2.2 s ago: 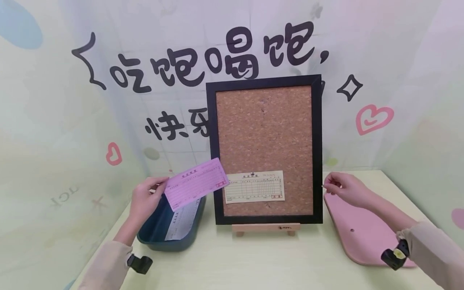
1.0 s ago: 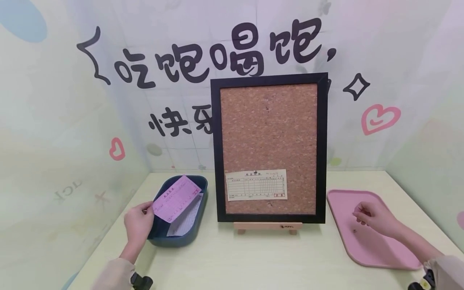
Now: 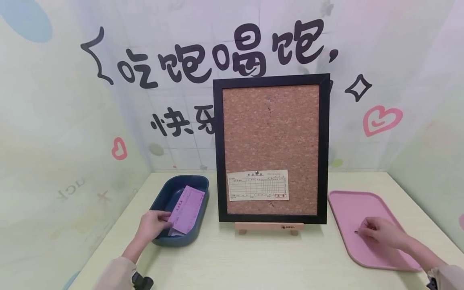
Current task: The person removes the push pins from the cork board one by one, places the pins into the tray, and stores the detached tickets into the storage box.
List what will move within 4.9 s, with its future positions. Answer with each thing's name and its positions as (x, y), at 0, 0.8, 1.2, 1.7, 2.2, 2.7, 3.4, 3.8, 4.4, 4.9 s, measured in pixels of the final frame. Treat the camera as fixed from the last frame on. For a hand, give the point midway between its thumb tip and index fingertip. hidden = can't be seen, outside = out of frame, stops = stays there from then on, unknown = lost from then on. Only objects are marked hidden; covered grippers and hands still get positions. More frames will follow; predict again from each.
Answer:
left hand: (165, 219) (165, 223) (163, 222) (182, 200) (207, 187) (217, 181) stops
right hand: (354, 231) (353, 238) (354, 236) (354, 218) (329, 200) (305, 190) (270, 180) (259, 176) (252, 174) (252, 174)

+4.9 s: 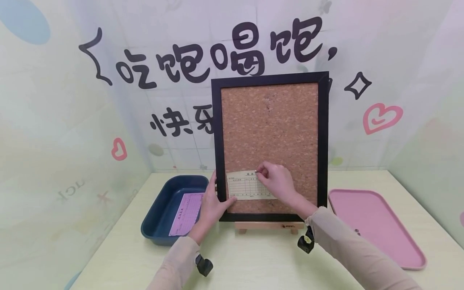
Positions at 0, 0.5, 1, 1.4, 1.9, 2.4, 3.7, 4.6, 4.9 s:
dark push pin: (257, 172) (256, 171) (256, 172) (257, 172) (256, 172) (256, 171) (258, 174) (271, 178) (272, 179)
right hand: (251, 173) (251, 173) (251, 173) (251, 173) (251, 174) (250, 174) (251, 177) (264, 181) (265, 182)

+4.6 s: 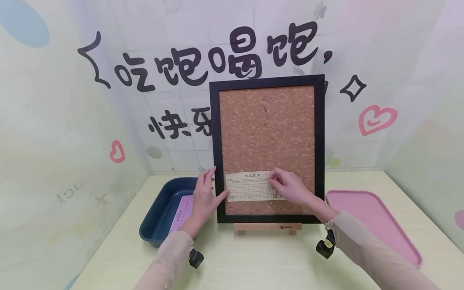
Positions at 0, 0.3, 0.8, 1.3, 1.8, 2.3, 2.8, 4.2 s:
cream ticket: (255, 186) (255, 186) (254, 186) (255, 186) (255, 186) (254, 187) (246, 186) (178, 200)
dark push pin: (269, 179) (270, 180) (271, 181) (270, 181) (270, 181) (271, 181) (281, 183) (347, 202)
left hand: (217, 178) (220, 177) (227, 177) (229, 178) (227, 178) (225, 177) (214, 178) (145, 202)
right hand: (262, 182) (264, 183) (264, 183) (263, 184) (263, 184) (265, 184) (276, 185) (341, 204)

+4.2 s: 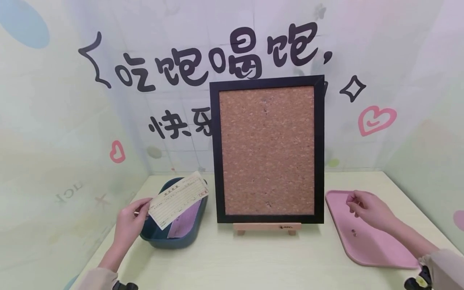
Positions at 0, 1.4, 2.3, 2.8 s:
cream ticket: (178, 200) (183, 207) (185, 215) (186, 215)
dark push pin: (347, 202) (353, 226) (354, 235) (353, 236)
left hand: (145, 202) (159, 214) (166, 224) (166, 226)
right hand: (340, 204) (347, 227) (347, 236) (345, 237)

